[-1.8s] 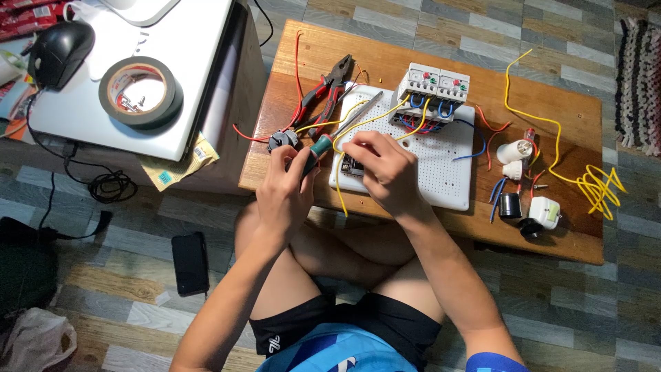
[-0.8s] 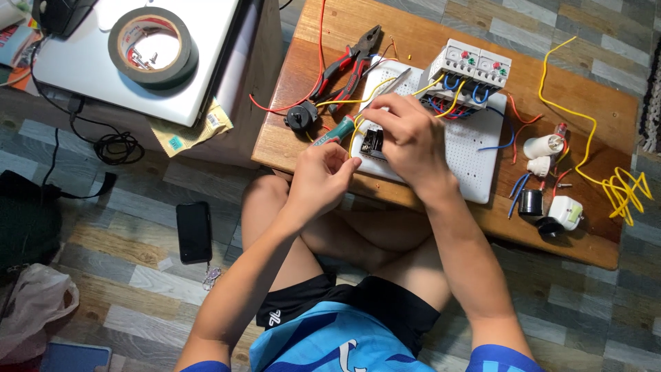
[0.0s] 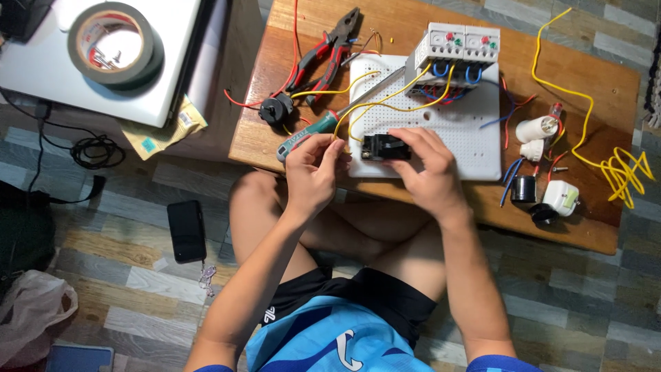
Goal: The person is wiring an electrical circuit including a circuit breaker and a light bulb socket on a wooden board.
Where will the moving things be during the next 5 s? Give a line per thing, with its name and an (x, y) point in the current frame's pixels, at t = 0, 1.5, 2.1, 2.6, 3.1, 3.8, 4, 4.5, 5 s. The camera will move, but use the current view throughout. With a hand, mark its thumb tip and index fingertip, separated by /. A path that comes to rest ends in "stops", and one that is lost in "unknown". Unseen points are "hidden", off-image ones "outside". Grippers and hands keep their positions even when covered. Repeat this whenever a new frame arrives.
green and red screwdriver: (337, 116) (337, 116) (337, 116) (337, 116) (337, 116) (316, 116) (294, 94) (471, 118) (436, 132)
yellow wire attached to contactor: (367, 104) (375, 118) (376, 119) (379, 118) (383, 109) (385, 103) (348, 141) (370, 107) (369, 109)
left hand: (338, 141)/(344, 144) (360, 160)/(364, 163) (362, 184)/(363, 184) (362, 181)/(361, 183) (355, 170)/(349, 175) (351, 170)/(356, 165) (353, 168)/(356, 163) (355, 160)/(356, 152) (356, 162)/(357, 155)
right hand: (383, 158)/(387, 129) (376, 179)/(372, 177) (373, 186)/(372, 188) (376, 185)/(375, 186) (341, 152)/(323, 140) (307, 134)/(281, 120) (324, 101)/(283, 74) (473, 119)/(576, 48) (439, 128)/(507, 74)

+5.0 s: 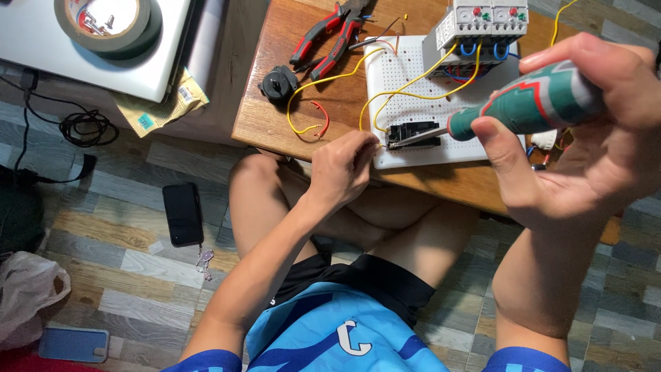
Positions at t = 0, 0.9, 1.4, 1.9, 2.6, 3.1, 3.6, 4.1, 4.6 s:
green and red screwdriver: (485, 117) (485, 115) (485, 123) (488, 119) (487, 124) (494, 122) (491, 131) (501, 120) (503, 118)
right hand: (479, 113)/(580, 51) (495, 131)/(543, 26) (525, 135)/(507, 85) (501, 120)/(516, 65) (518, 148)/(510, 81) (514, 133)/(529, 81) (498, 140)/(523, 84) (506, 123)/(556, 72) (508, 129)/(567, 52)

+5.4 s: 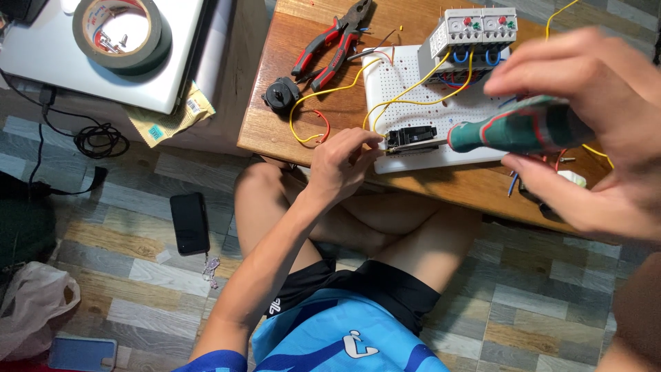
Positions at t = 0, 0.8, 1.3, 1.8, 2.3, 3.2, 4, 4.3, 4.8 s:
right hand: (515, 159)/(501, 86) (501, 141)/(490, 74) (524, 122)/(508, 65) (497, 135)/(511, 81) (470, 139)/(494, 89) (491, 129)/(512, 96) (516, 134)/(497, 75) (460, 142)/(509, 75) (478, 133)/(516, 94)

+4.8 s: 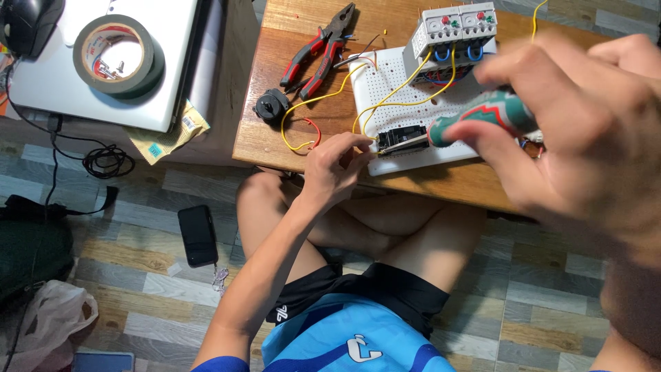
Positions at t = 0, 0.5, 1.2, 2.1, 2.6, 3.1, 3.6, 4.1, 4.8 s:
left hand: (369, 157)/(369, 145) (368, 157)/(369, 145) (369, 156)/(370, 145) (369, 156)/(369, 143) (393, 161)/(376, 120) (383, 159)/(380, 133) stops
right hand: (452, 127)/(483, 87) (448, 123)/(471, 61) (448, 138)/(472, 98) (461, 131)/(479, 94) (489, 137)/(478, 60) (434, 136)/(471, 82) (468, 103)/(504, 68) (474, 116)/(492, 78) (433, 125)/(520, 103)

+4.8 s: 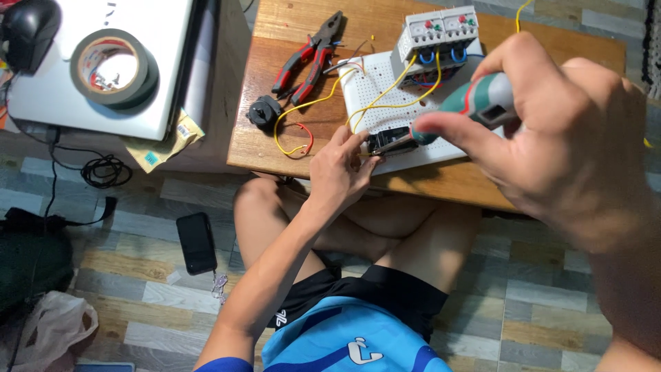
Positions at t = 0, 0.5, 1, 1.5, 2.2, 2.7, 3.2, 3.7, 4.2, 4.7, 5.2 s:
green and red screwdriver: (438, 120) (431, 126) (427, 127) (423, 129) (429, 131) (434, 132) (427, 141) (418, 142) (427, 150) (431, 142) (439, 135)
left hand: (374, 160)/(370, 133) (375, 161)/(370, 134) (374, 163)/(369, 134) (263, 203)/(258, 189) (214, 249)/(188, 244) (214, 245)/(182, 250) (211, 231)/(181, 239) (206, 223)/(169, 211) (391, 164)/(382, 120) (391, 162)/(385, 129) (388, 161)/(385, 128)
right hand: (414, 125)/(492, 102) (430, 125)/(452, 95) (434, 128)/(451, 88) (432, 117)/(447, 97) (447, 116)/(458, 85) (462, 134)/(461, 83) (457, 159)/(445, 104) (442, 160)/(423, 121) (442, 166)/(433, 136) (447, 166)/(436, 103) (431, 149)/(456, 96)

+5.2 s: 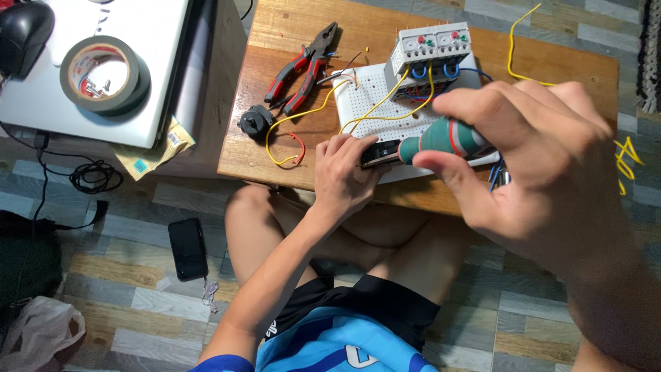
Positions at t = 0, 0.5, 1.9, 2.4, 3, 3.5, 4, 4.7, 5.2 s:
green and red screwdriver: (423, 147) (423, 148) (411, 150) (422, 148) (481, 141) outside (594, 144) (571, 130) (548, 126)
left hand: (379, 167)/(376, 134) (383, 167)/(377, 135) (381, 169)/(377, 136) (377, 170)/(377, 136) (382, 170)/(383, 139) (363, 160)/(365, 124) (362, 156)/(356, 120) stops
right hand: (416, 160)/(440, 109) (423, 145)/(448, 118) (405, 161)/(422, 122) (419, 147)/(439, 111) (448, 162)/(474, 91) outside (595, 182)/(631, 183) (562, 162)/(591, 147) (522, 162)/(551, 141)

